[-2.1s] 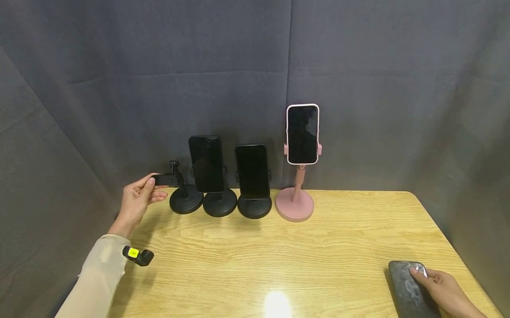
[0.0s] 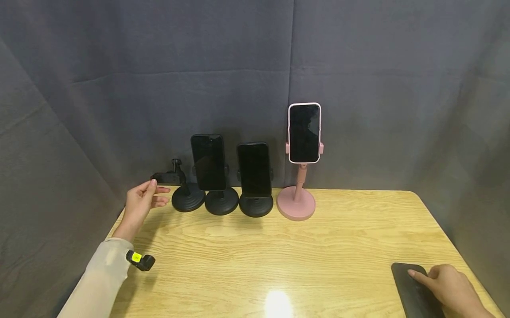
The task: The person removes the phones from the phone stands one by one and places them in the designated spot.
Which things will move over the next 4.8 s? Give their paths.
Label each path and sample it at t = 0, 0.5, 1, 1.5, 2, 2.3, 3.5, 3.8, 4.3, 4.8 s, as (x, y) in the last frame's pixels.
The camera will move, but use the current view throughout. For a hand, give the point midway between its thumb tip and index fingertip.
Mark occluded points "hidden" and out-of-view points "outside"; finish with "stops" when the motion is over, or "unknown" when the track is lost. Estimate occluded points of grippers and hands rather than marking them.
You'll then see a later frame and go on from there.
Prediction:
left hand: (168, 180) (168, 187) (177, 198) (188, 207) (196, 212) (199, 214) (196, 211) (196, 208) (198, 200) (197, 192)
right hand: (412, 270) (410, 271) (410, 271) (404, 263) (378, 261) (358, 265) (292, 251) (282, 246) (267, 232) (252, 219)

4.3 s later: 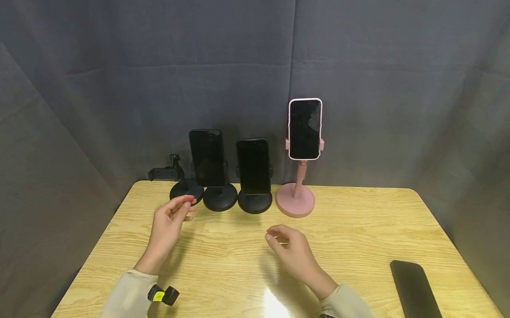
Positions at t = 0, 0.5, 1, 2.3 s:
left hand: (197, 197) (195, 188) (195, 181) unknown
right hand: (266, 230) (251, 216) (236, 200) unknown

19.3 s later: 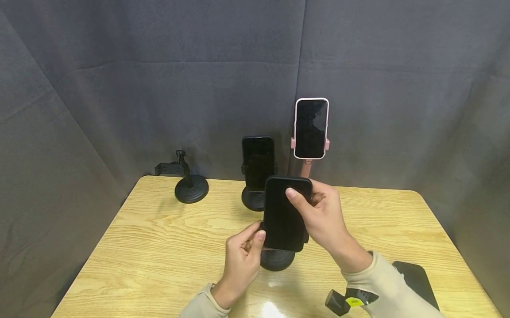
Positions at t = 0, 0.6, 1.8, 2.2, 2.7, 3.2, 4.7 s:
black smartphone: (287, 214) (288, 214) (290, 212) (288, 211) (289, 210) (289, 208) (292, 201)
right hand: (285, 190) (288, 190) (289, 189) (287, 188) (287, 186) (288, 184) (291, 174)

